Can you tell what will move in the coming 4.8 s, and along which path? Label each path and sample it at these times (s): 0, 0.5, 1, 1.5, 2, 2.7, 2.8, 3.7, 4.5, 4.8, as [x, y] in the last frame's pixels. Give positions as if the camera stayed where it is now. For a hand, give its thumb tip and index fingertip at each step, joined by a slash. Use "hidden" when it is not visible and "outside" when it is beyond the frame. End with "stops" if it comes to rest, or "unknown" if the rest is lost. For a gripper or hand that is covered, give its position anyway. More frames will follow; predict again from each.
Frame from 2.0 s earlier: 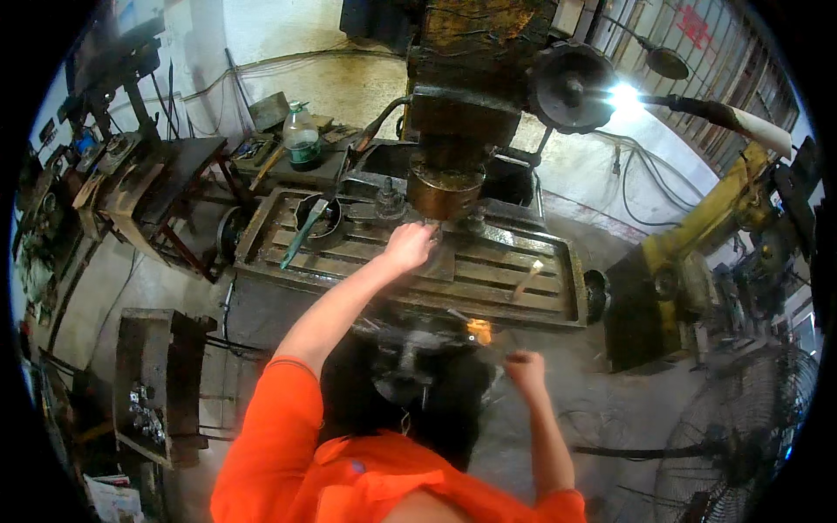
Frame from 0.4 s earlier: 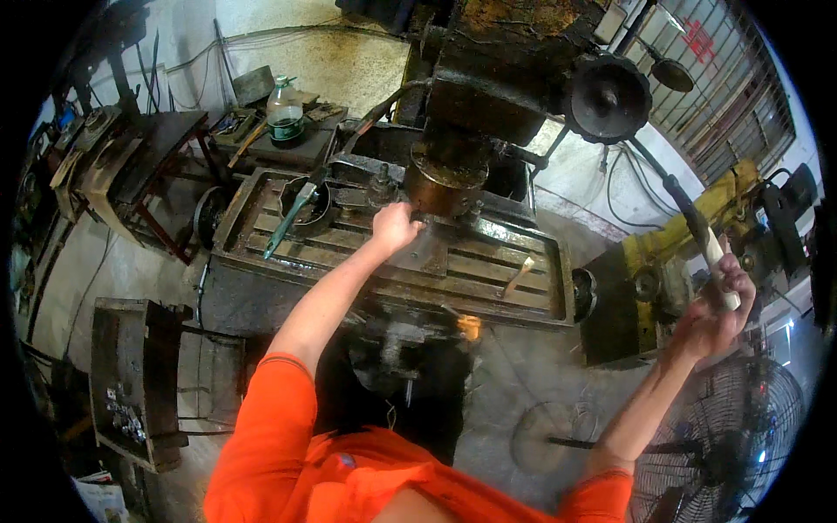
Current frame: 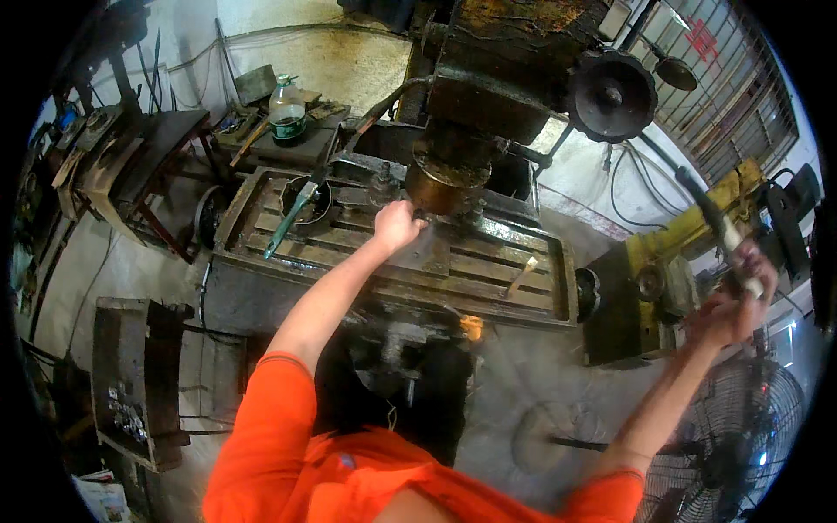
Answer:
green-handled brush: [293, 214] [293, 214] [300, 203] [341, 233] [392, 223] [404, 244] [401, 244] [390, 245] [393, 249] [406, 246]
feed lever with white-wrapped handle: [709, 212] [688, 214] [679, 208] [676, 208] [672, 213] [653, 222] [651, 222] [625, 230] [658, 221] [668, 210]
left hand: [422, 227]/[408, 219] [423, 223]/[405, 218] [299, 222]/[293, 191] [329, 247]/[329, 245] [391, 230]/[384, 219] [386, 254]/[384, 263] [384, 256]/[380, 263] [364, 262]/[360, 246] [375, 266]/[371, 249] [389, 261]/[387, 247]
right hand: [750, 290]/[750, 265] [721, 317]/[724, 291] [712, 309]/[722, 287] [721, 309]/[720, 284] [708, 312]/[711, 296] [682, 330]/[679, 313] [681, 333]/[676, 313] [648, 339]/[639, 320] [691, 334]/[684, 299] [704, 312]/[700, 293]

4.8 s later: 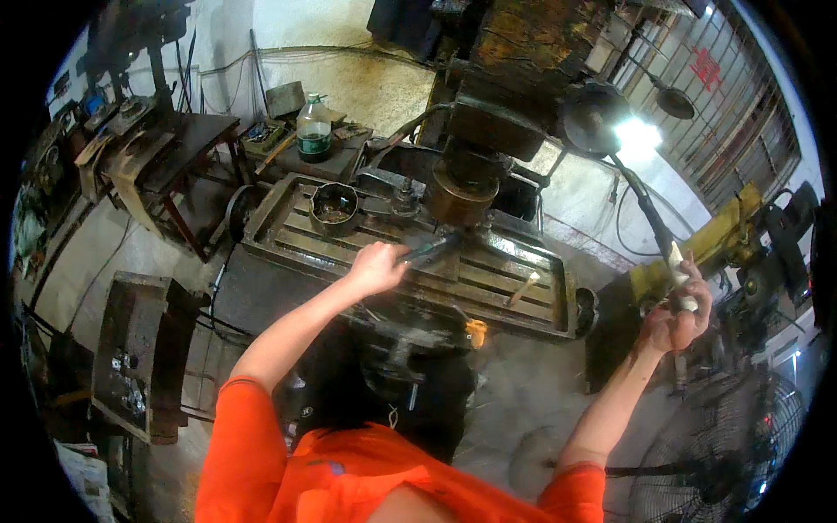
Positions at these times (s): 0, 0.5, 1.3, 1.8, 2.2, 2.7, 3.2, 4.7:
green-handled brush: [422, 252] [428, 244] [445, 237] [382, 228] [327, 203] [320, 214] stops
feed lever with white-wrapped handle: [654, 220] [671, 214] [711, 158] [711, 156] [711, 153] stops
orange air blow gun: [476, 332] [476, 332] [476, 332] [476, 332] [476, 332] [476, 332] [476, 332] [456, 285]
small metal block workpiece: hidden hidden hidden hidden hidden hidden [432, 239] [293, 292]
left hand: [406, 264]/[406, 252] [413, 259]/[415, 248] [430, 254]/[434, 241] [360, 250]/[365, 234] [321, 229]/[318, 209] [444, 241]/[422, 237] [438, 242]/[420, 242] [291, 305]/[288, 280]
right hand: [688, 305]/[684, 289] [710, 284]/[711, 268] [780, 176]/[768, 168] [772, 170]/[760, 160] [762, 173]/[760, 147] [542, 375]/[536, 358] [501, 373]/[496, 358] [471, 311]/[484, 307]

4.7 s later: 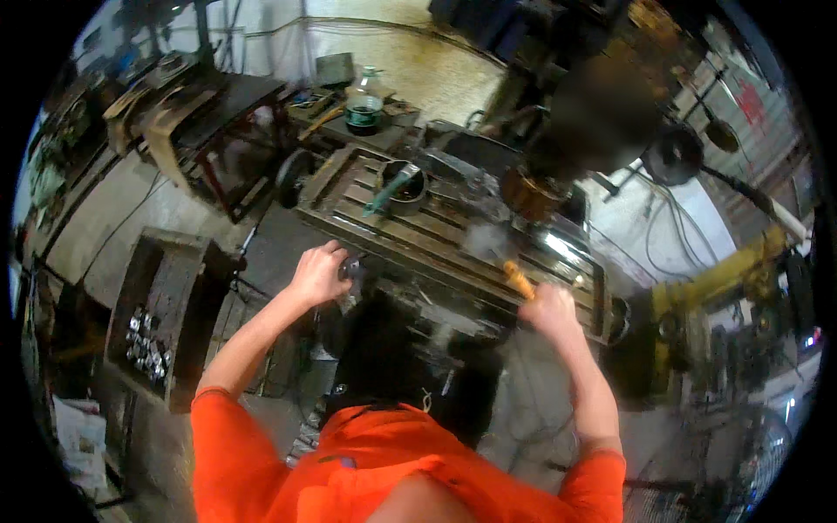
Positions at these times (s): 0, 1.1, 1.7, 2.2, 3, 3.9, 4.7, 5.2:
feed lever with white-wrapped handle: [758, 200] [758, 200] [758, 200] [758, 200] [734, 239] [715, 250] [722, 248] [716, 256]
orange air blow gun: [519, 281] [519, 325] stops
small metal block workpiece: [351, 267] [493, 243] [500, 231] [499, 225] stops
left hand: [347, 280]/[347, 254] [490, 253]/[484, 234] [499, 239]/[488, 228] [501, 233]/[482, 223] [497, 233]/[477, 227] [498, 231]/[477, 226] [501, 233]/[477, 228] [496, 231]/[481, 221]
right hand: [527, 307]/[538, 305] [514, 343]/[516, 338] [569, 350]/[568, 340] [606, 344]/[602, 328] [764, 319]/[768, 298] [736, 333]/[740, 318] [743, 325]/[750, 315] [733, 330]/[736, 324]

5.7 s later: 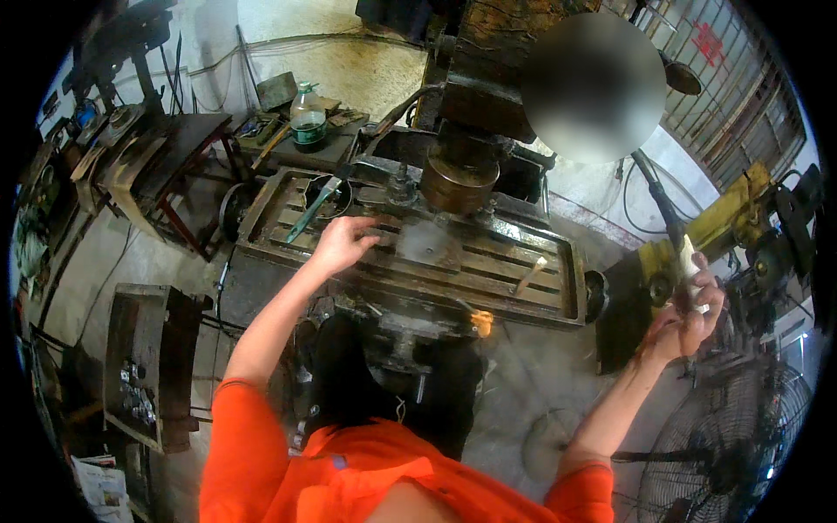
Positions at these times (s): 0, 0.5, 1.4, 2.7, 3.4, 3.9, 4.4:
feed lever with white-wrapped handle: [671, 220] [657, 226] [640, 229] hidden [718, 151] [727, 131] [727, 131]
orange air blow gun: [481, 322] [481, 322] [481, 322] [481, 322] [481, 322] [481, 322] [492, 305]
small metal block workpiece: hidden hidden hidden [126, 375] [128, 344] [131, 319] [214, 279]
left hand: [376, 239]/[372, 219] [344, 246]/[342, 230] [322, 245]/[319, 229] [129, 381]/[121, 372] [139, 378]/[136, 373] [133, 326]/[123, 316] [214, 287]/[213, 277]
right hand: [694, 311]/[697, 301] [677, 316]/[675, 310] [653, 323]/[648, 318] [687, 224]/[701, 203] [761, 185]/[771, 161] [530, 335]/[522, 327] [498, 332]/[494, 314]

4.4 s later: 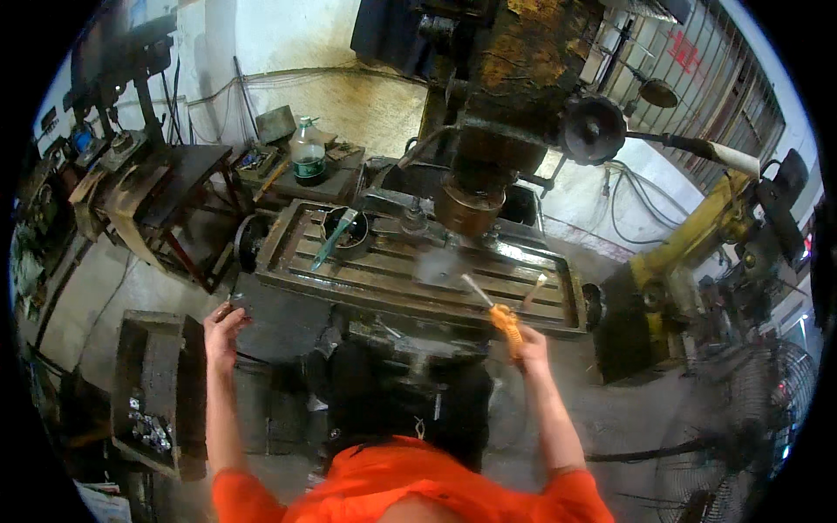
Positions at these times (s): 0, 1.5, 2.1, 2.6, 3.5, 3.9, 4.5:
feed lever with white-wrapped handle: [696, 148] [696, 148] [696, 148] [696, 148] [699, 169] [676, 201] [661, 221]
orange air blow gun: [505, 322] [424, 364] [511, 324] [493, 340] stops
small metal block workpiece: [237, 303] [358, 318] [439, 263] [440, 274] [452, 244] [451, 247] hidden
left hand: [238, 311]/[235, 301] [348, 317]/[354, 322] [443, 272]/[436, 251] [435, 271]/[441, 256] [453, 250]/[437, 247] [450, 253]/[437, 248] [410, 247]/[407, 225]
right hand: [512, 346]/[507, 331] [457, 386]/[461, 388] [515, 354]/[512, 352] [501, 353]/[503, 346] [771, 217]/[761, 179] [740, 253]/[733, 249] [707, 296]/[706, 285]

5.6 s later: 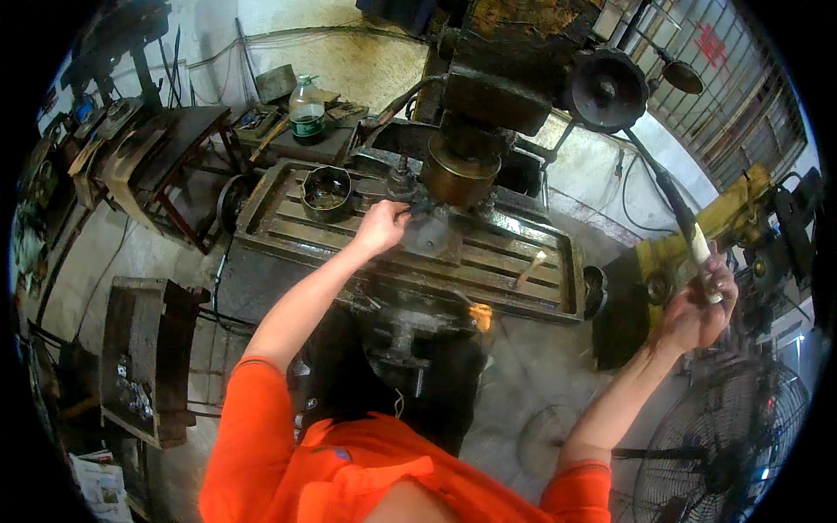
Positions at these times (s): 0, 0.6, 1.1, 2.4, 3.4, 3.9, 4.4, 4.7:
green-handled brush: [411, 213] [416, 219] [422, 236] [418, 234] [422, 230] [436, 223] [392, 216] [321, 179]
feed lever with white-wrapped handle: [680, 209] [665, 214] [651, 223] [662, 215] [690, 193] [718, 135] [720, 121] [719, 124]
left hand: [406, 215]/[405, 207] [400, 228]/[403, 225] [400, 248]/[402, 241] [395, 247]/[394, 231] [397, 244]/[396, 226] [418, 235]/[418, 220] [371, 233]/[375, 218] [309, 206]/[312, 185]
right hand: [721, 310]/[714, 286] [705, 317]/[692, 301] [676, 327]/[667, 314] [699, 319]/[683, 294] [737, 291]/[730, 264] [790, 177]/[784, 162] [789, 138]/[784, 137] [787, 153]/[779, 135]

